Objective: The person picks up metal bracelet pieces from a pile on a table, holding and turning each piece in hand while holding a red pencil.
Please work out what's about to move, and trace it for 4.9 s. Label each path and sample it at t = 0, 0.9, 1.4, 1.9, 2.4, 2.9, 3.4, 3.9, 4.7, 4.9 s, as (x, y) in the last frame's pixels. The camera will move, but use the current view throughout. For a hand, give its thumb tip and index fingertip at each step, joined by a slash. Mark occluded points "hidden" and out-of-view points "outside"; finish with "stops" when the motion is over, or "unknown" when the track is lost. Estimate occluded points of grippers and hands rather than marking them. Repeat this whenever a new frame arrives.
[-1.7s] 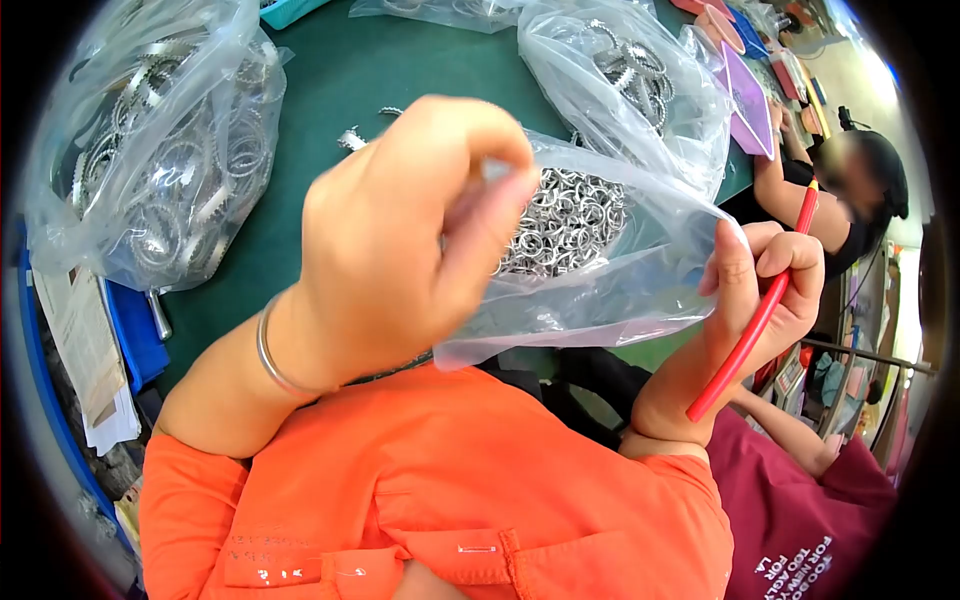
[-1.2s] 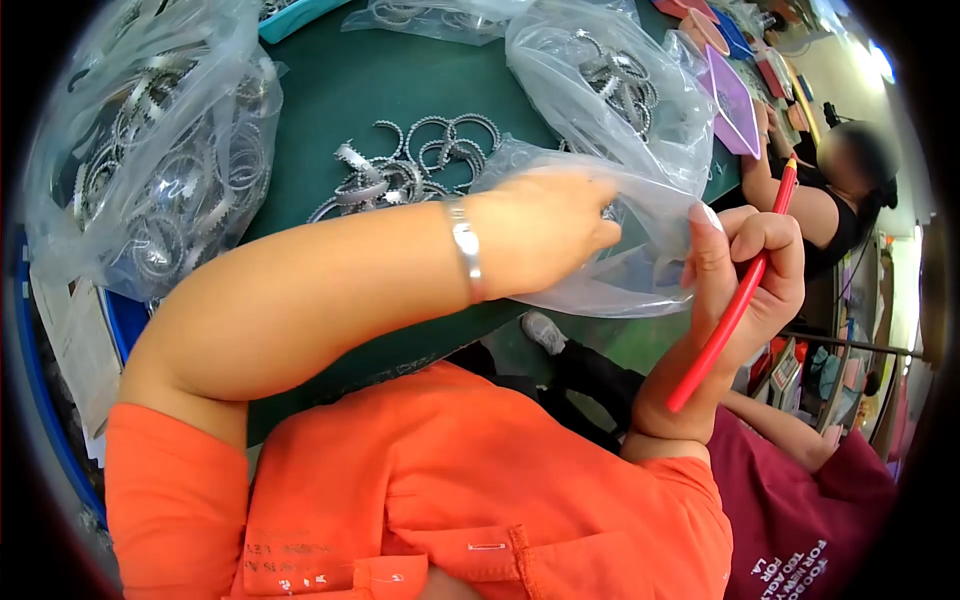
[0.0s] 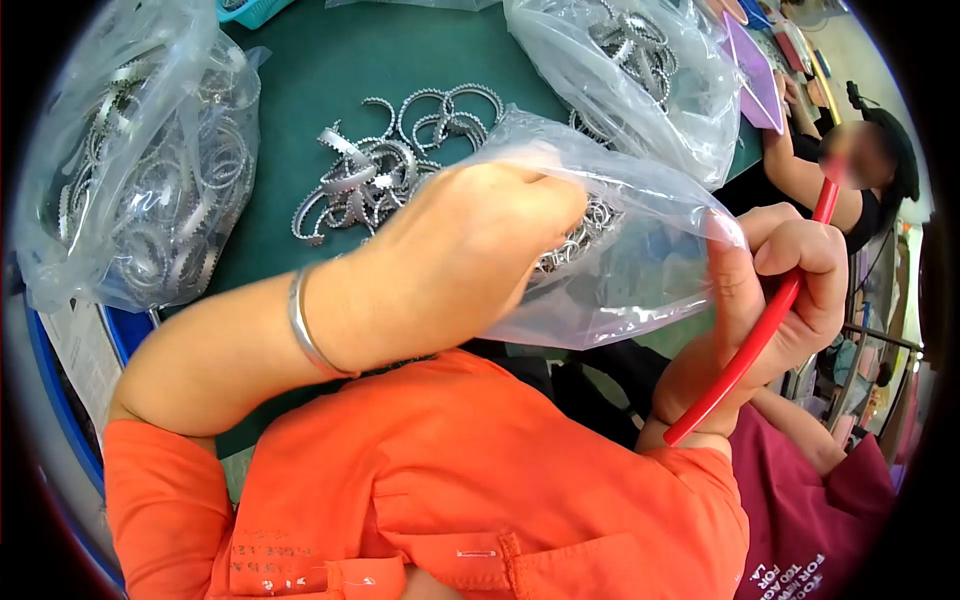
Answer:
red pencil: (780, 307) (727, 335) (710, 344) (709, 339) (710, 343) (733, 341) (763, 367) (772, 358) (751, 363) (718, 414)
clear plastic bag of small metal rings: (607, 240) (587, 230) (563, 240) (576, 245) (540, 239) (553, 237) (607, 246) (610, 229) (585, 233) (573, 202)
small silver ring: hidden (597, 303) (592, 228) (575, 202) outside hidden hidden hidden hidden hidden
small silver ring with ornament: hidden hidden hidden hidden hidden hidden hidden (588, 233) (572, 268) (578, 271)
left hand: (545, 229)/(564, 219) (578, 300)/(601, 261) (596, 217)/(618, 224) (572, 211)/(578, 218) outside outside (558, 201)/(577, 190) (599, 202)/(598, 216) (590, 238)/(604, 258) (590, 241)/(606, 256)
right hand: (701, 220)/(764, 261) (686, 271)/(719, 295) (673, 267)/(705, 297) (672, 265)/(705, 294) (673, 273)/(701, 301) (704, 261)/(738, 282) (726, 263)/(782, 294) (730, 254)/(789, 291) (706, 265)/(762, 300) (625, 333)/(647, 381)

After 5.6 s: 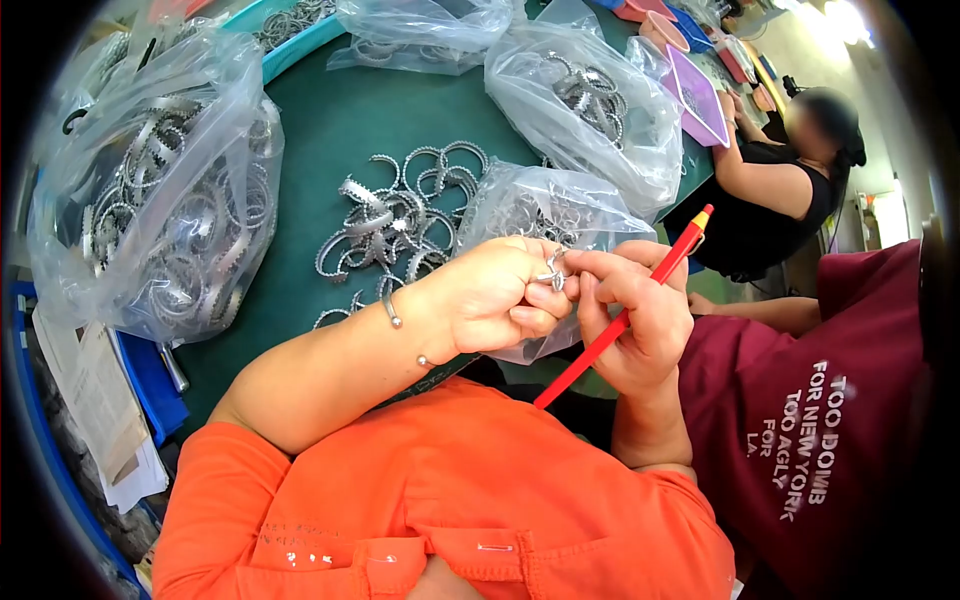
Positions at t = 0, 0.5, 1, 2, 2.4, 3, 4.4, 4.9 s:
red pencil: (627, 315) (634, 315) (666, 293) (847, 222) (833, 244) hidden (453, 214) (469, 211)
clear plastic bag of small metal rings: (552, 225) (552, 225) (551, 242) (615, 173) (641, 223) (673, 253) hidden hidden
left hand: (564, 273)/(585, 265) (568, 253)/(596, 256) (534, 214)/(572, 192) (318, 228)/(306, 186) (318, 263)/(312, 230) (312, 304)/(311, 285) (363, 273)/(355, 244) (364, 292)/(351, 260)
right hand: (595, 271)/(603, 291) (590, 275)/(607, 278) (626, 252)/(672, 257) (803, 123)/(821, 152) (813, 175)/(828, 195) (809, 214)/(812, 235) (436, 210)/(453, 204) (454, 221)/(456, 208)

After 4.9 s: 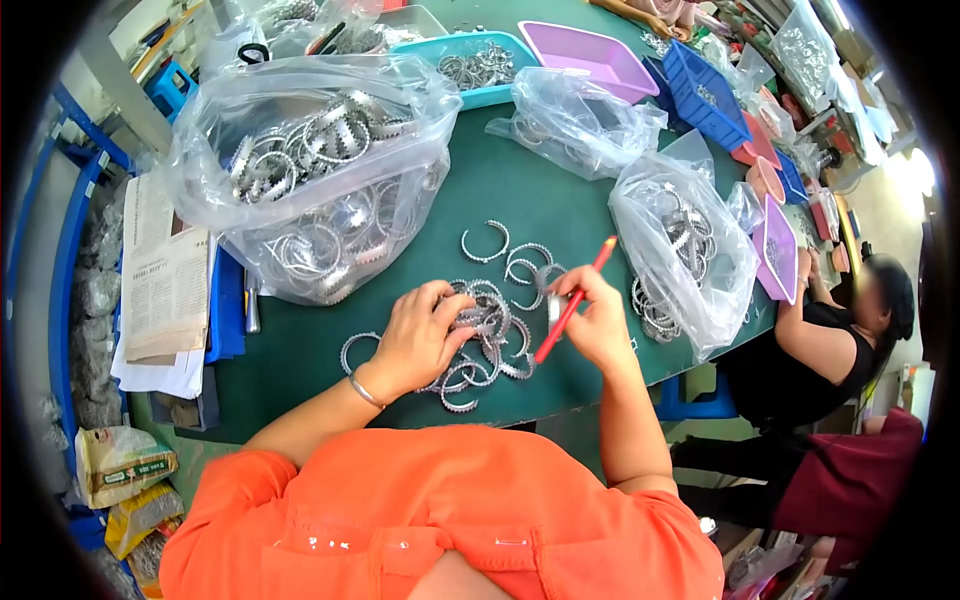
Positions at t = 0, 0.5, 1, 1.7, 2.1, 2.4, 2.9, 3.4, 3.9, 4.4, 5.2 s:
red pencil: (576, 300) (537, 294) (501, 232) (583, 246) (510, 317) (505, 355) (510, 372) (504, 366) (510, 368) (509, 361) (522, 312)
serrated silver cuff bracelet: (485, 242) (485, 242) (470, 239) (551, 221) (442, 320) (432, 347) (442, 364) (443, 357) (438, 355) (439, 341) (461, 305)
left hand: (466, 332)/(469, 301) (466, 329)/(472, 298) (464, 331)/(467, 297) (458, 333)/(463, 299) (431, 340)/(430, 310) (413, 357)/(416, 336) (421, 373)/(424, 356) (424, 382)/(429, 350) (399, 333)/(429, 340) (392, 320)/(432, 348) (416, 321)/(430, 327)
right hand: (561, 303)/(567, 294) (527, 289)/(534, 283) (491, 243)/(495, 225) (565, 230)/(579, 233) (478, 304)/(492, 298) (466, 363)/(496, 346) (470, 373)/(501, 364) (472, 359)/(495, 352) (481, 353)/(491, 342) (479, 347)/(493, 334) (486, 321)/(505, 309)

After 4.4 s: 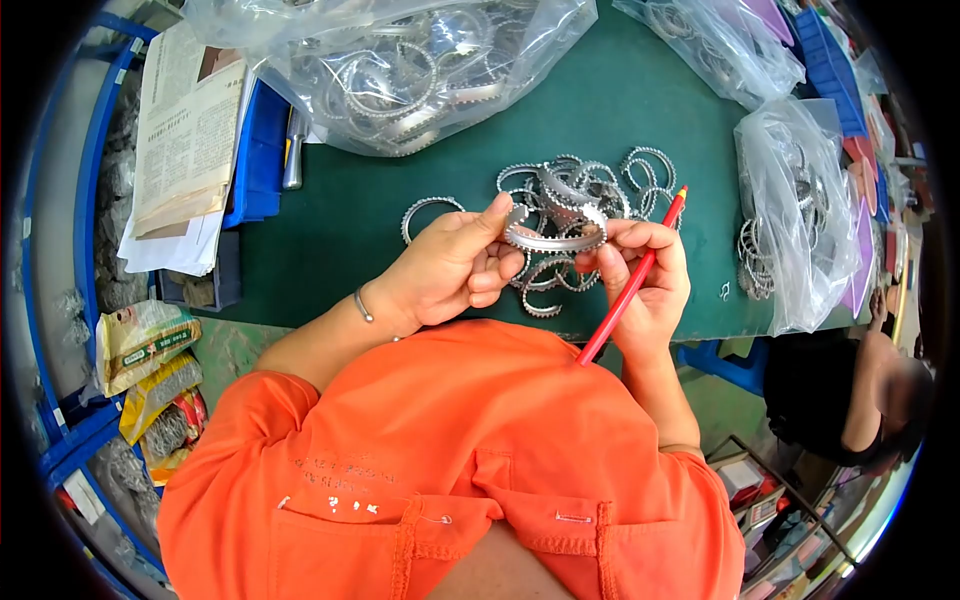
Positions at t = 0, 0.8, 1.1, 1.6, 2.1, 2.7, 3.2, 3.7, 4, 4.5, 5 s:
red pencil: (636, 277) (678, 224) outside (717, 63) (742, 203) (692, 285) (625, 277) (634, 273) (642, 267) (644, 276) (624, 282)
serrated silver cuff bracelet: (555, 229) (606, 192) hidden hidden hidden hidden hidden hidden hidden hidden hidden
serrated silver cuff bracelet: hidden hidden hidden hidden (687, 156) (638, 235) (551, 240) (541, 248) (558, 251) (554, 249) (526, 244)
left hand: (492, 189)/(538, 236) (529, 197)/(539, 208) (537, 220)/(541, 162) (537, 216)/(545, 162) (538, 216)/(536, 170) (602, 233)/(619, 200) (518, 222)/(527, 203) (513, 224)/(519, 217) (508, 224)/(527, 217) (507, 231)/(529, 210) (500, 222)/(532, 195)
right hand: (602, 250)/(624, 238) (628, 221)/(659, 214) outside (693, 50)/(709, 53) (706, 167)/(732, 188) (628, 255)/(692, 273) (570, 274)/(615, 257) (594, 248)/(623, 244) (607, 231)/(641, 238) (613, 242)/(639, 251) (581, 256)/(611, 259)

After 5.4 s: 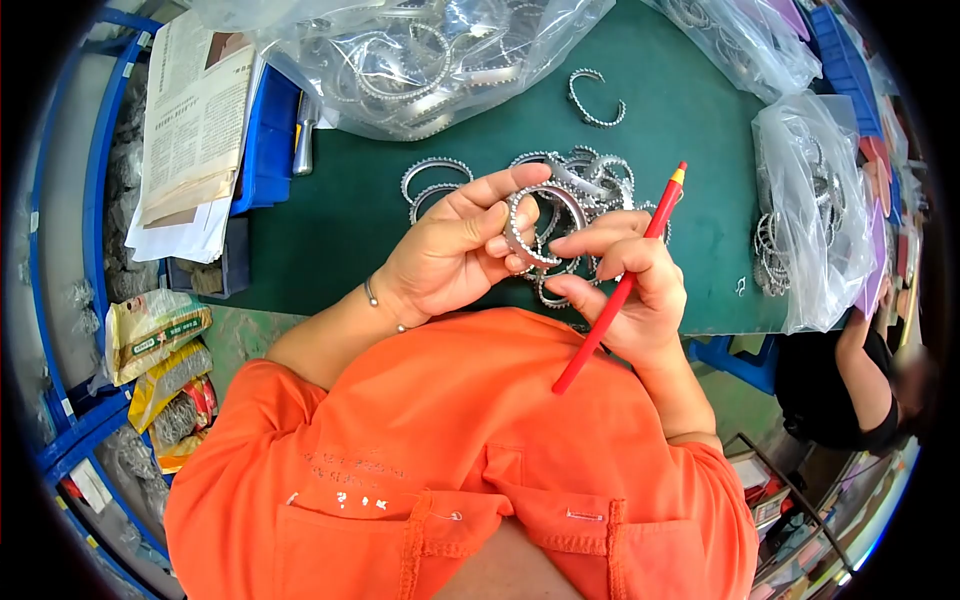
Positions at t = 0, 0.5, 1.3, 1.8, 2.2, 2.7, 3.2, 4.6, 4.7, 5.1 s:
red pencil: (626, 282) (687, 253) (675, 254) (677, 254) (739, 265) (835, 182) (841, 185) (678, 262) (655, 264) (665, 261)
serrated silver cuff bracelet: (545, 225) (585, 231) (582, 238) (583, 233) (680, 217) hidden hidden hidden hidden hidden
serrated silver cuff bracelet: (595, 97) (595, 97) (595, 97) (595, 97) (595, 97) (595, 97) (595, 97) (559, 235) (563, 241) (582, 232)
left hand: (502, 203)/(545, 168) (545, 246)/(560, 209) (520, 196)/(555, 211) (525, 207)/(556, 210) (546, 234)/(561, 178) (530, 215)/(539, 191) (510, 203)/(523, 189) (523, 220)/(534, 219) (528, 222)/(539, 224) (524, 224)/(542, 203)
right hand: (552, 286)/(609, 273) (643, 218)/(669, 222) (635, 211)/(661, 215) (636, 214)/(658, 217) (685, 251)/(728, 257) (826, 165)/(843, 168) (848, 184)/(853, 182) (653, 219)/(669, 226) (622, 229)/(646, 232) (628, 218)/(652, 231)

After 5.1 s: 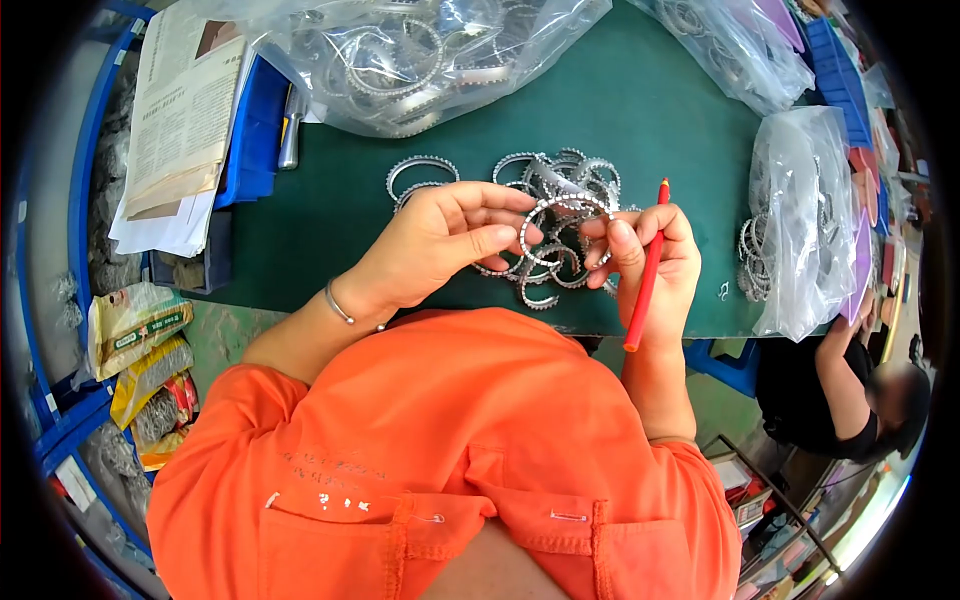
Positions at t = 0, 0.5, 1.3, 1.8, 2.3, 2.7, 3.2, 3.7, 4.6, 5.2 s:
red pencil: (651, 265) (647, 269) (639, 279) (661, 272) (676, 260) (657, 262) (670, 256) (671, 261) (624, 206) (629, 188)
left hand: (511, 225)/(529, 205) (511, 230)/(532, 203) (514, 234)/(536, 206) (531, 245)/(554, 202) (517, 223)/(536, 214) (516, 209)/(541, 207) (518, 208)/(543, 189) (511, 210)/(548, 202) (505, 213)/(516, 197) (502, 215)/(509, 200)
right hand: (615, 222)/(639, 235) (615, 226)/(638, 238) (578, 248)/(619, 263) (608, 265)/(642, 265) (643, 212)/(660, 225) (619, 220)/(645, 234) (637, 205)/(649, 223) (638, 210)/(656, 229) (587, 202)/(620, 196) (597, 182)/(624, 176)

